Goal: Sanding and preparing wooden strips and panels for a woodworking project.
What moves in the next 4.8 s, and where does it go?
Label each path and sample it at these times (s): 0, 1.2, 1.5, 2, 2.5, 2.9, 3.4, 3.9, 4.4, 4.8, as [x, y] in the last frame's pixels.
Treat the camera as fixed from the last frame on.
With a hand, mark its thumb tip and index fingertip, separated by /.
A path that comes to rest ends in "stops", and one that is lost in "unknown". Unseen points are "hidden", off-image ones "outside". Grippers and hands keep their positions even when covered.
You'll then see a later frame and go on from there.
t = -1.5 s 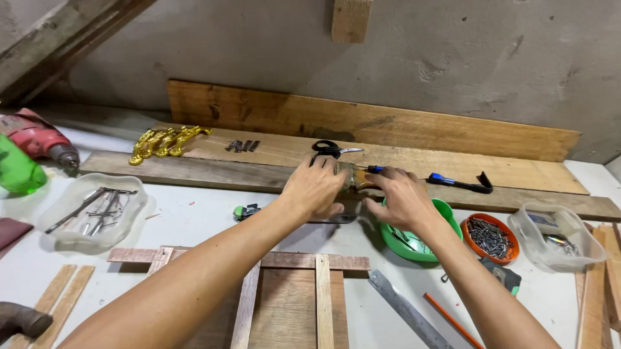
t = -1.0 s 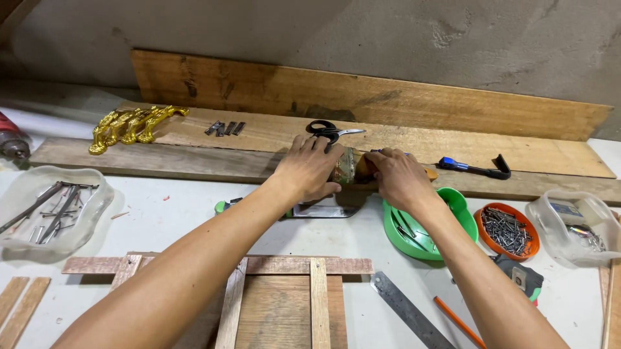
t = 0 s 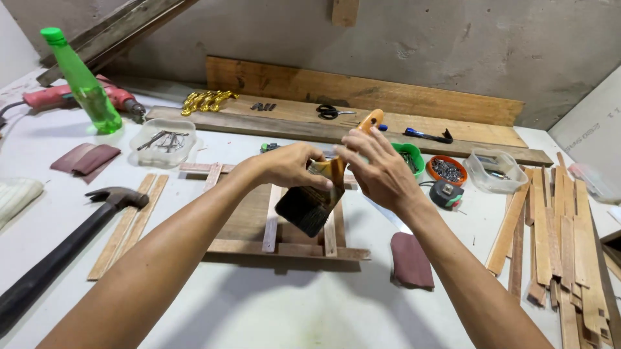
paintbrush with orange handle: [335, 171] [281, 172] [289, 178] [275, 152] [260, 148] [269, 150] [216, 152] [235, 187] [242, 185] [240, 180]
left hand: [329, 190]/[321, 175] [295, 177]/[291, 178] [302, 185]/[299, 183] [289, 154]/[284, 146] [270, 151]/[270, 144] [277, 155]/[276, 149] [235, 153]/[237, 147] [249, 203]/[252, 192] [254, 202]/[257, 189] [254, 195]/[257, 185]
right hand: [350, 164]/[335, 145] [341, 202]/[326, 183] [340, 191]/[332, 180] [320, 202]/[330, 189] [320, 200]/[326, 183] [319, 201]/[325, 185] [319, 196]/[324, 185] [285, 213]/[276, 192] [289, 213]/[280, 196] [288, 212]/[281, 192]

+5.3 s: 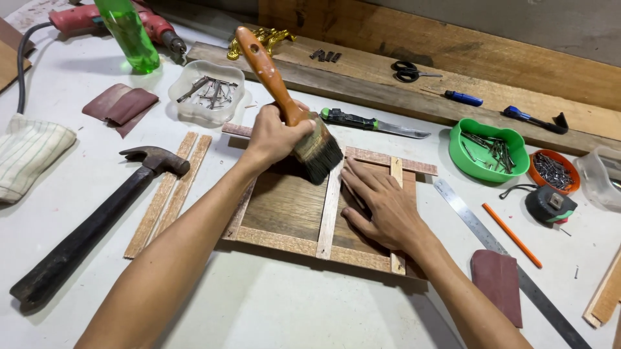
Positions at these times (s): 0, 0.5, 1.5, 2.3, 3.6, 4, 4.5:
paintbrush with orange handle: [293, 113] [261, 149] [251, 174] [133, 170] [205, 125] [214, 77] [182, 148]
left hand: [309, 125]/[306, 119] [285, 157]/[281, 145] [272, 191]/[268, 174] [159, 176]/[158, 161] [221, 141]/[227, 132] [231, 92]/[228, 82] [201, 163]/[207, 148]
right hand: [345, 211]/[344, 169] [348, 213]/[340, 179] [341, 214]/[333, 198] [243, 245]/[236, 192] [244, 243]/[269, 162] [247, 240]/[261, 163] [243, 256]/[260, 178]

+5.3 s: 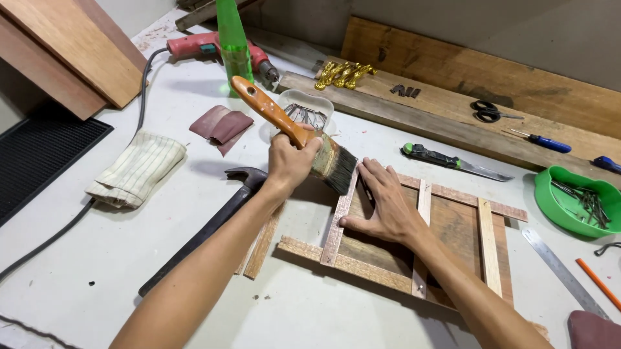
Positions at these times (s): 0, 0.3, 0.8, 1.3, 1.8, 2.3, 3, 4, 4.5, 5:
paintbrush with orange handle: [299, 136] [298, 112] [279, 113] [287, 119] [288, 112] [313, 109] [300, 114] [301, 127] [390, 188] outside
left hand: [317, 142]/[312, 133] [316, 119]/[310, 110] [299, 119]/[295, 108] [308, 128]/[303, 118] [311, 116]/[303, 108] [330, 116]/[325, 107] [321, 122]/[320, 112] [324, 127]/[320, 120] [416, 197]/[408, 190] outside
right hand: [342, 227]/[364, 162] [345, 225]/[367, 162] [344, 226]/[364, 165] [347, 229]/[367, 168] [347, 226]/[369, 165] [345, 225]/[367, 163] [355, 211]/[377, 154] [370, 194]/[384, 149] [407, 268]/[426, 194] outside

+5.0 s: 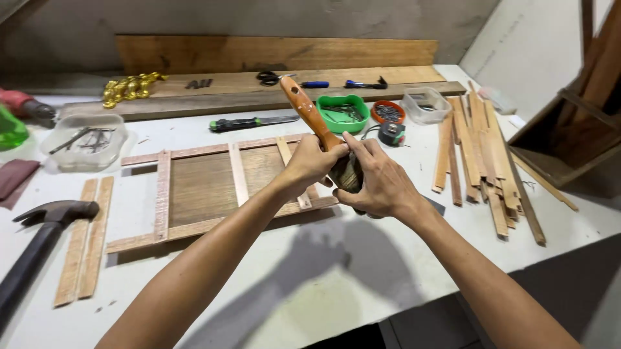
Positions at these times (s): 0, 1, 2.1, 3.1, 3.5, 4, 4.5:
paintbrush with orange handle: [328, 140] [396, 162] [395, 175] stops
ladder-shaped wooden frame: [239, 182] [239, 182] [239, 182] [235, 183] [231, 182] [262, 157] [303, 125]
left hand: [347, 144]/[345, 154] [395, 163]/[385, 169] [251, 190]/[231, 200] [188, 192]/[168, 187] [152, 197]/[141, 201] [185, 166]/[175, 163] [229, 142]/[223, 131]
right hand: [340, 193]/[348, 132] [419, 189]/[410, 154] [281, 192]/[295, 178] [221, 187]/[236, 176] [222, 193]/[231, 165] [252, 176]/[265, 139] [294, 143]/[306, 125]

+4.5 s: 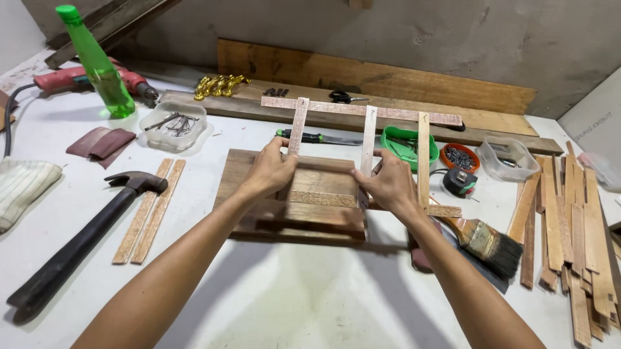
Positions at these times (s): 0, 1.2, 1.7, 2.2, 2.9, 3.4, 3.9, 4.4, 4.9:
ladder-shaped wooden frame: [367, 155] [359, 73] stops
left hand: [292, 160]/[289, 147] [307, 72]/[301, 60] [304, 75]/[300, 53] [311, 82]/[299, 53] [305, 132]/[302, 105] [293, 195]/[291, 182] [279, 242]/[277, 220] [308, 230]/[305, 205] [445, 269]/[466, 242]
right hand: [355, 172]/[371, 156] [347, 81]/[359, 70] [348, 86]/[359, 61] [349, 86]/[359, 64] [341, 135]/[348, 114] [325, 200]/[328, 183] [291, 229]/[299, 211] [318, 238]/[324, 216] [487, 273]/[496, 246]

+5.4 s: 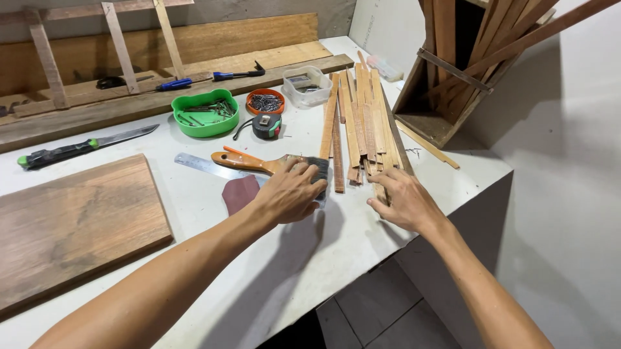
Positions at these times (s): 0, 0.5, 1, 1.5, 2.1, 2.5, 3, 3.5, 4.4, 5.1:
short wooden strip: hidden hidden [369, 128] [369, 128] [376, 126] [334, 123] [232, 140] [102, 180] [83, 203] [84, 185]
left hand: [317, 206]/[315, 187] [350, 161]/[349, 145] [371, 140]/[365, 128] [376, 150]/[366, 127] [374, 127]/[366, 102] [331, 105]/[331, 98] [220, 133]/[226, 135] [77, 193]/[87, 206] [61, 218]/[49, 207] [44, 217]/[42, 208]
right hand: [372, 202]/[374, 179] [383, 164]/[383, 148] [383, 137]/[385, 126] [378, 135]/[382, 123] [388, 130]/[394, 108] [349, 154]/[344, 127] [259, 170]/[257, 146] [145, 190]/[142, 178] [105, 202]/[94, 185] [109, 194]/[123, 174]

